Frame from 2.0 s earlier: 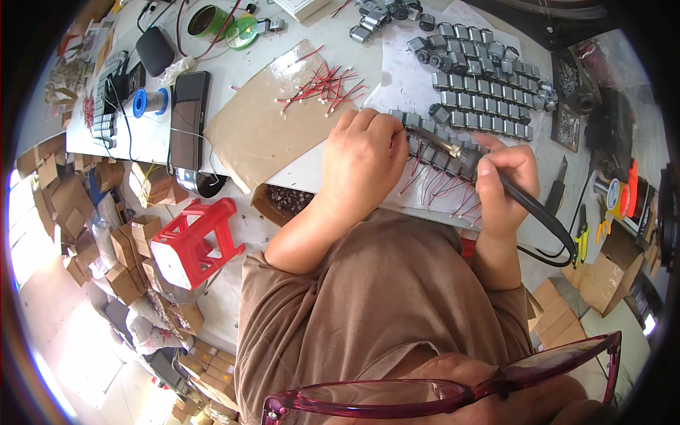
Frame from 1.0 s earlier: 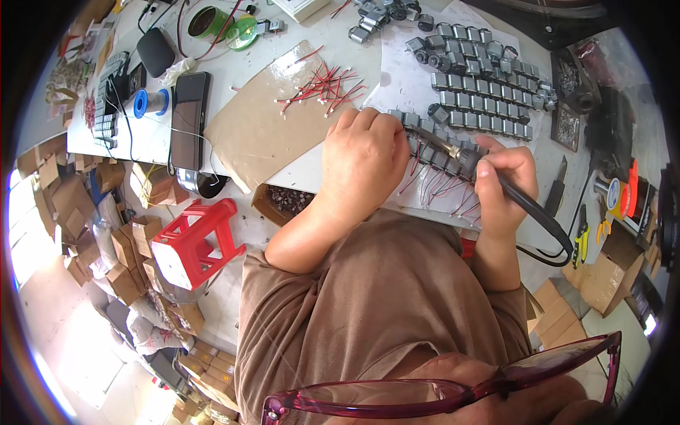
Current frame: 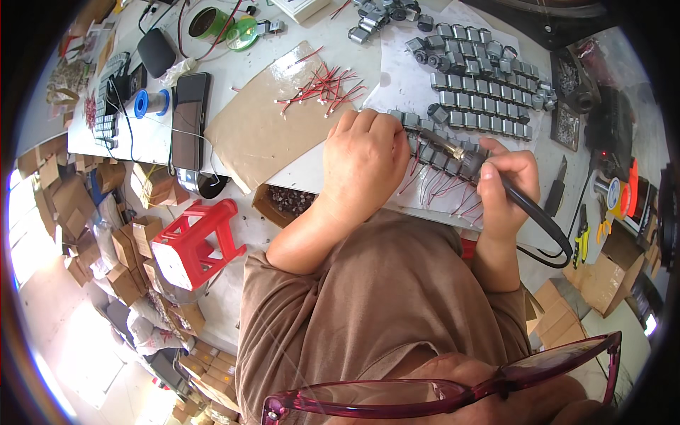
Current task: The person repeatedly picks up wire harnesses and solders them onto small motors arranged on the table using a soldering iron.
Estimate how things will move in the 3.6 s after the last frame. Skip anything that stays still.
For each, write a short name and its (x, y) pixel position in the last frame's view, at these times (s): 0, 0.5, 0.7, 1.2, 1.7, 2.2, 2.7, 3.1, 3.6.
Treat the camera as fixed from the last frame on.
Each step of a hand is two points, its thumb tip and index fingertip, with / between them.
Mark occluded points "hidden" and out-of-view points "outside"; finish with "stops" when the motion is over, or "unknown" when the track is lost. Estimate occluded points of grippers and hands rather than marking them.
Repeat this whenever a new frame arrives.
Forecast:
black soldering iron: (493, 176) (510, 179) (505, 179) (519, 197) (507, 199) (503, 197) (506, 199) (512, 200) (514, 195)
red and black wire harness: (308, 55) (308, 55) (314, 52) (404, 140) (418, 162) (418, 163) (419, 162) (420, 163) (419, 169)
left hand: (398, 135)/(392, 133) (301, 71)/(300, 63) (312, 53)/(309, 48) (402, 137)/(403, 132) (426, 154)/(426, 149) stops
right hand: (482, 165)/(492, 166) (513, 176)/(519, 177) (513, 176)/(517, 176) (524, 194)/(530, 194) (503, 191)/(510, 192) (499, 189)/(505, 190) (502, 191)/(509, 192) (508, 191)/(514, 192) (510, 187)/(517, 187)

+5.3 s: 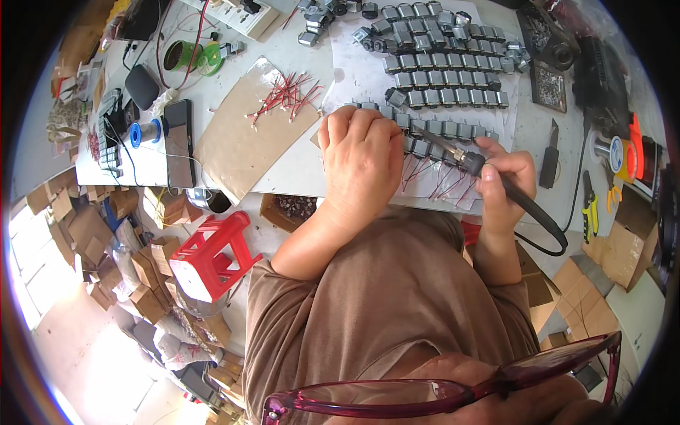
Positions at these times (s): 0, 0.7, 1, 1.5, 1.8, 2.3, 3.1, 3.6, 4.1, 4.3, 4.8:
black soldering iron: (490, 173) (480, 161) (479, 160) (479, 155) (486, 155) (501, 161) (510, 166) (501, 182) (501, 181) (498, 184) (493, 184)
red and black wire harness: hidden hidden hidden hidden hidden hidden (336, 118) (393, 154) (395, 154) stops
left hand: (395, 138)/(395, 129) (391, 138)/(390, 133) (389, 135)/(389, 131) (389, 134)/(384, 132) (391, 133)/(384, 132) (394, 133)/(389, 133) (349, 113)/(345, 105) (404, 148)/(403, 144) (405, 147)/(403, 147) stops
right hand: (486, 167)/(494, 166) (470, 149)/(481, 149) (468, 146)/(480, 147) (463, 143)/(473, 142) (472, 143)/(482, 145) (495, 148)/(504, 149) (510, 155)/(517, 157) (497, 172)/(506, 173) (494, 175)/(503, 173) (492, 178)/(501, 176) (489, 176)/(498, 177)

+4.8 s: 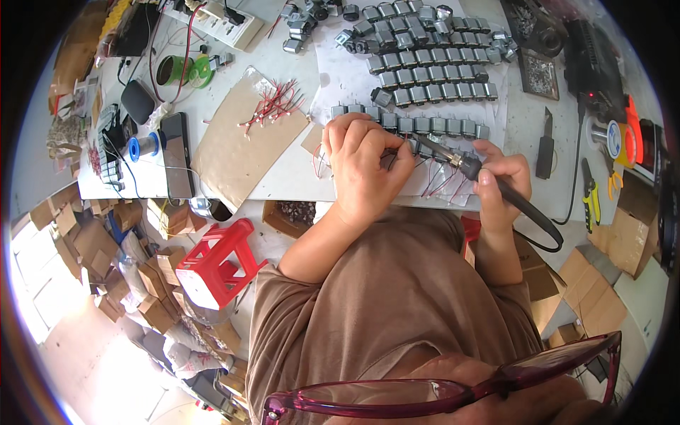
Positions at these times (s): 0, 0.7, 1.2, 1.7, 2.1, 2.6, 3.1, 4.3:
black soldering iron: (487, 177) (492, 177) (485, 163) (481, 160) (489, 159) (502, 161) (506, 159) (516, 160)
left hand: (399, 146)/(396, 148) (401, 146)/(396, 148) (391, 145)/(389, 145) (392, 146)/(390, 143) (393, 146)/(390, 144) (382, 142)/(377, 138) (296, 103)/(294, 99) (274, 94)/(269, 92)
right hand: (482, 170)/(491, 170) (486, 170)/(496, 168) (479, 152)/(486, 151) (472, 148)/(483, 149) (480, 148)/(491, 151) (502, 154)/(507, 154) (510, 149)/(514, 154) (524, 153)/(525, 153)

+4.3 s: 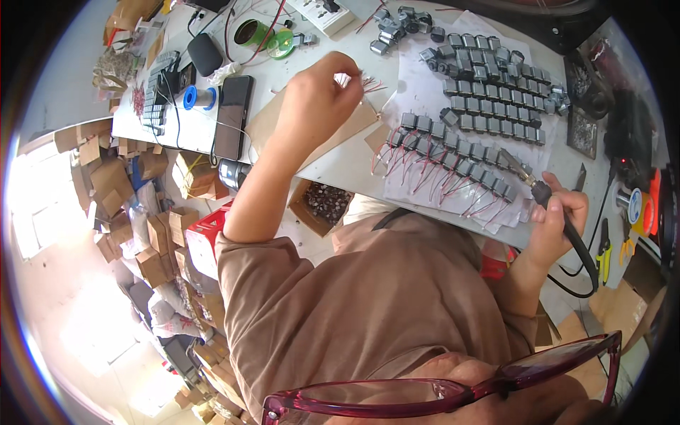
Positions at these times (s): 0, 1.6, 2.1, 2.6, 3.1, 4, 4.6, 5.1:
black soldering iron: (549, 203) (530, 209) (526, 208) (539, 214) stops
red and black wire harness: (355, 81) (450, 167) (449, 167) (454, 168) (467, 184) stops
left hand: (352, 86)/(348, 83) (458, 161)/(458, 160) (459, 162)/(458, 161) (461, 162)/(460, 160) (464, 163)/(469, 157) stops
right hand: (557, 198)/(558, 199) (526, 201)/(533, 202) (523, 199)/(531, 200) (537, 205)/(543, 207) (536, 208)/(543, 210) (528, 207)/(536, 208) (527, 206)/(535, 208) (533, 208)/(540, 210)

